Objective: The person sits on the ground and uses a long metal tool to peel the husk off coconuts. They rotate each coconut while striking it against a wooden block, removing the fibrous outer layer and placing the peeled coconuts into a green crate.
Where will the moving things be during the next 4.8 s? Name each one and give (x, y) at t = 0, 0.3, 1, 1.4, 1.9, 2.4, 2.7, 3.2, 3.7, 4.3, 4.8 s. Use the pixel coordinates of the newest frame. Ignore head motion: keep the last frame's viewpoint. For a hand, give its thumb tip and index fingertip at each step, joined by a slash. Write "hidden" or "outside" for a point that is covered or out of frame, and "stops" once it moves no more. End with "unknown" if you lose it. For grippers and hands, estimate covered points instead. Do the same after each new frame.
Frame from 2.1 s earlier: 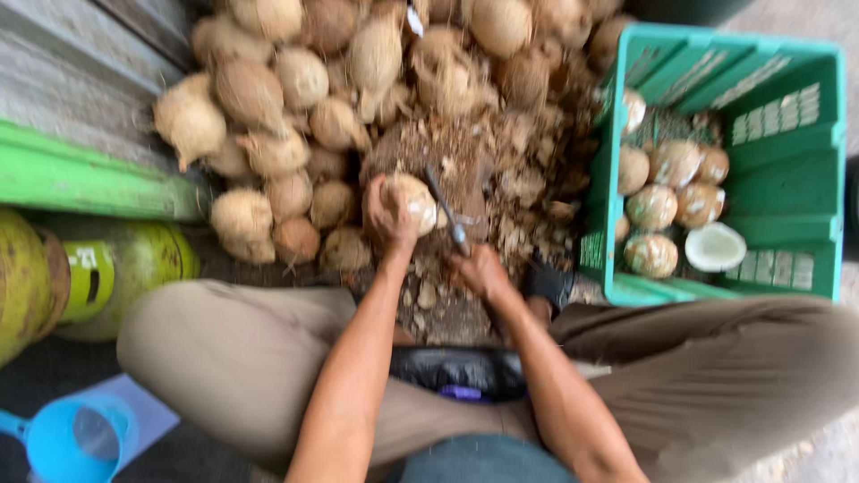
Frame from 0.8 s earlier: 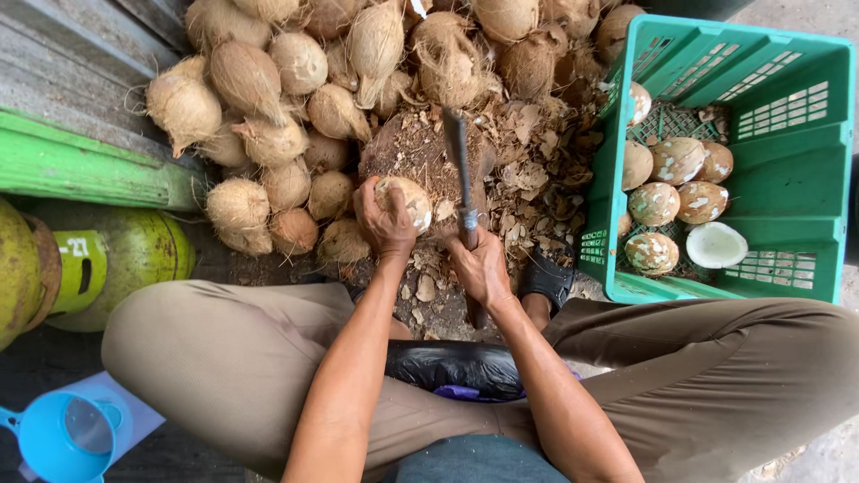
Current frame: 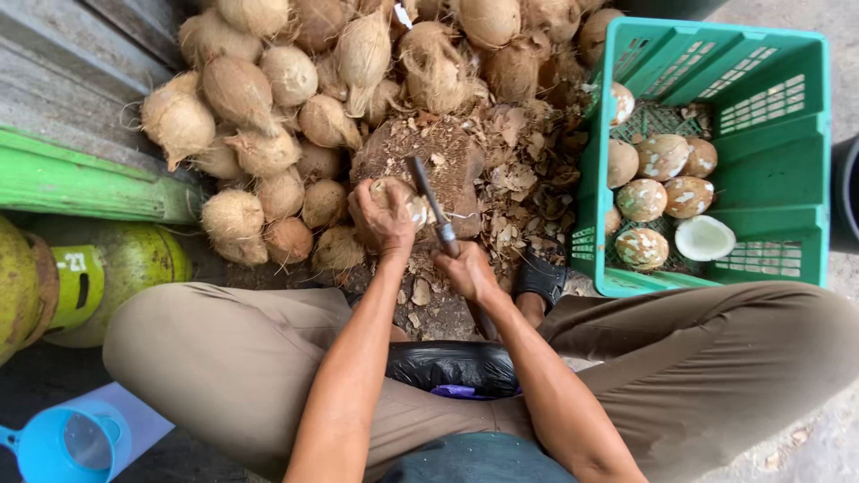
partly peeled coconut: (397, 205) (398, 206) (400, 210) (400, 195) (404, 191) (402, 192) (403, 193) (406, 180) (402, 193) (401, 193) (391, 199)
long metal cleaver with wooden handle: (447, 235) (452, 223) (468, 220) (455, 222) (479, 202) (464, 219) (457, 223) (470, 202) (457, 220) (443, 228) (459, 220)
left hand: (391, 183)/(376, 187) (386, 190)/(375, 189) (383, 179)/(380, 175) (382, 154)/(389, 167) (388, 158)/(395, 181) (390, 156)/(396, 176) (387, 159)/(395, 180) (392, 157)/(395, 180) (387, 159)/(389, 176) (388, 156)/(392, 176) (389, 175)/(374, 180)
right hand: (434, 254)/(439, 268) (437, 245)/(447, 260) (453, 241)/(465, 253) (440, 241)/(449, 253) (450, 226)/(461, 251) (441, 232)/(448, 252) (442, 245)/(451, 261) (446, 233)/(454, 250) (439, 234)/(447, 254) (438, 255)/(439, 261) (444, 238)/(453, 235)

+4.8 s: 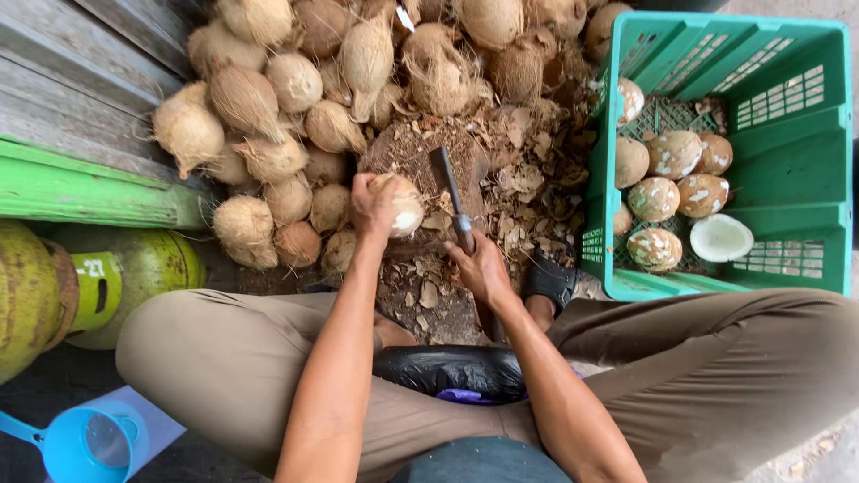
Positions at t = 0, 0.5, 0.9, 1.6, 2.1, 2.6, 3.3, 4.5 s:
long metal cleaver with wooden handle: (463, 225) (451, 236) (452, 232) (456, 243) (444, 236) (451, 224) (460, 230) (462, 243)
left hand: (394, 181)/(380, 186) (381, 179)/(385, 187) (384, 170)/(390, 179) (386, 171)/(388, 179) (381, 174)/(388, 196) (374, 175)/(387, 187) (398, 173)/(393, 176) (379, 181)/(371, 187)
right hand: (448, 244)/(457, 241) (437, 251)/(447, 265) (435, 241)/(451, 262) (438, 246)/(451, 264) (433, 245)/(447, 263) (433, 248)/(446, 264) (444, 241)/(455, 258) (462, 255)/(469, 265)

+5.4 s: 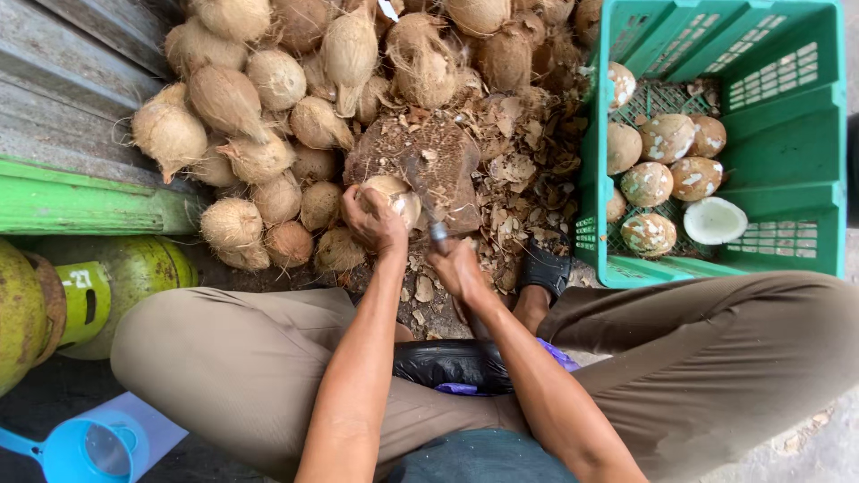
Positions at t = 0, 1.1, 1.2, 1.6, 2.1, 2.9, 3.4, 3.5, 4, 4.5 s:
partly peeled coconut: (391, 204) (328, 203) (350, 195) (396, 208) (399, 201) (398, 208) (400, 208) (402, 206) (401, 198) (394, 201)
long metal cleaver with wooden handle: (439, 233) (448, 254) (465, 230) (493, 205) (463, 217) (460, 230) (436, 236) (430, 233) (464, 219) (441, 225)
left hand: (364, 190)/(359, 192) (299, 177)/(308, 181) (326, 178)/(330, 182) (376, 173)/(383, 181) (375, 174)/(386, 187) stops
right hand: (430, 258)/(429, 264) (448, 278)/(465, 278) (468, 259)/(472, 260) (474, 226)/(485, 241) (443, 233)/(455, 251) (437, 234)/(446, 258) (422, 254)/(434, 269) (425, 253)/(435, 268) (442, 231)/(452, 254) (426, 246)/(449, 262)

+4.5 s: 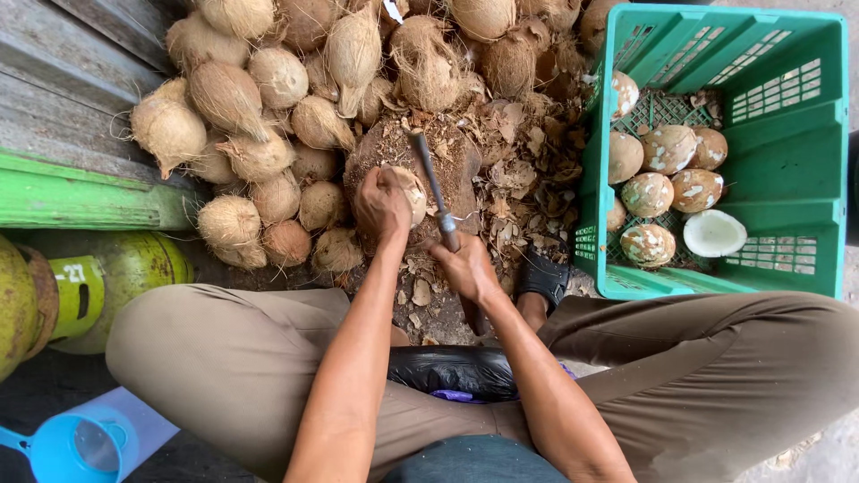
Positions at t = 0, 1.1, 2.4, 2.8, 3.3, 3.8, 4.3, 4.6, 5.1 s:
long metal cleaver with wooden handle: (447, 224) (477, 208) (447, 232) (464, 221) (458, 229) (455, 231) (485, 216) (449, 232) (470, 222)
left hand: (387, 172)/(395, 181) (390, 168)/(397, 176) (392, 167)/(390, 170) (410, 179)/(373, 165) (399, 183)/(388, 179) (401, 193)/(391, 187) (406, 191)/(395, 179) (392, 188)/(380, 179) (387, 168)/(386, 174)
right hand: (430, 245)/(452, 262) (453, 230)/(462, 250) (428, 250)/(431, 259) (448, 244)/(458, 260) (441, 247)/(451, 263) (439, 263)/(450, 274) (455, 237)/(461, 255) (442, 267)/(452, 282) (456, 237)/(474, 256)

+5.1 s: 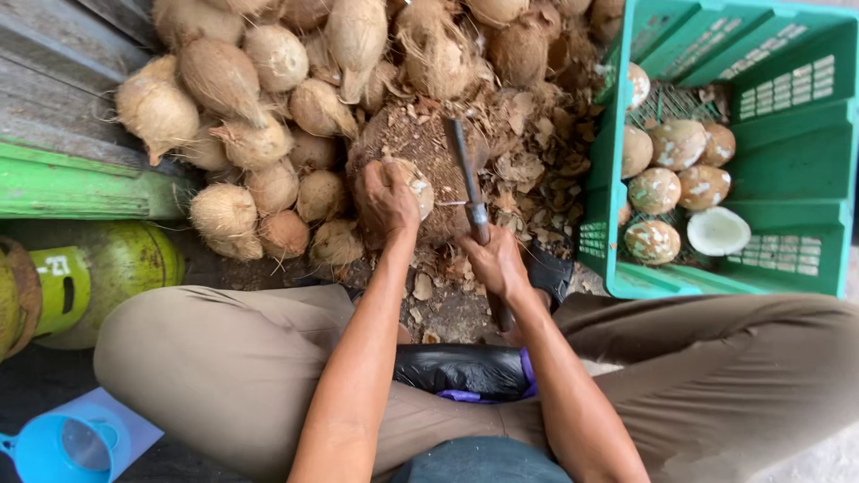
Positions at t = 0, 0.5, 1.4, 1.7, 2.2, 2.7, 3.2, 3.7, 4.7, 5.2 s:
long metal cleaver with wooden handle: (476, 215) (462, 212) (471, 218) (460, 223) (456, 220) (472, 201) (464, 201) (466, 208) (451, 227) (461, 225)
left hand: (390, 156)/(388, 162) (394, 156)/(386, 152) (394, 172)/(388, 170) (389, 170)/(388, 170) (389, 163)/(378, 174) (394, 163)/(384, 174) (394, 164)/(381, 174) (367, 156)/(367, 175) (383, 159)/(375, 176) (388, 152)/(375, 165)
right hand: (462, 230)/(479, 250) (456, 240)/(465, 250) (449, 239)/(456, 257) (443, 245)/(454, 258) (440, 241)/(455, 254) (453, 229)/(466, 245) (448, 228)/(452, 246) (450, 227)/(465, 248) (446, 248)/(462, 256) (446, 246)/(451, 255)

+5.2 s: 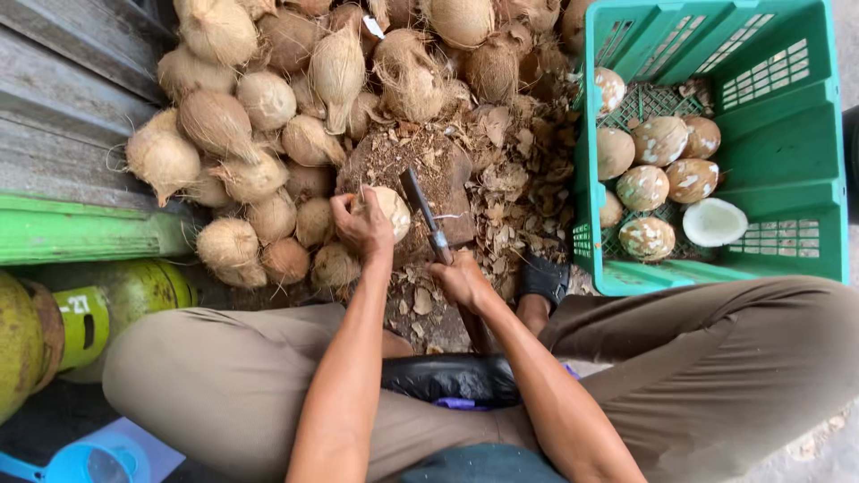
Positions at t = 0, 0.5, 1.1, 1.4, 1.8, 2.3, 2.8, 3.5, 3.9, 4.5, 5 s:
long metal cleaver with wooden handle: (439, 240) (456, 225) (438, 230) (434, 226) (436, 228) (429, 231) (433, 220) (440, 217) (442, 231) stops
left hand: (362, 179)/(353, 192) (377, 182)/(350, 194) (359, 176)/(370, 196) (358, 175)/(371, 192) (357, 174)/(370, 190) (360, 177)/(366, 195) (362, 187)/(367, 204) (368, 193)/(372, 205) (365, 193)/(375, 204) (364, 197)/(374, 201) (361, 196)/(373, 197)
right hand: (426, 262)/(432, 270) (442, 241)/(451, 249) (425, 248)/(438, 264) (421, 239)/(428, 253) (420, 236)/(428, 250) (413, 246)/(431, 264) (420, 243)/(429, 256) (426, 250)/(430, 259) (427, 253)/(435, 266) (428, 246)/(437, 262) (427, 243)/(442, 260)

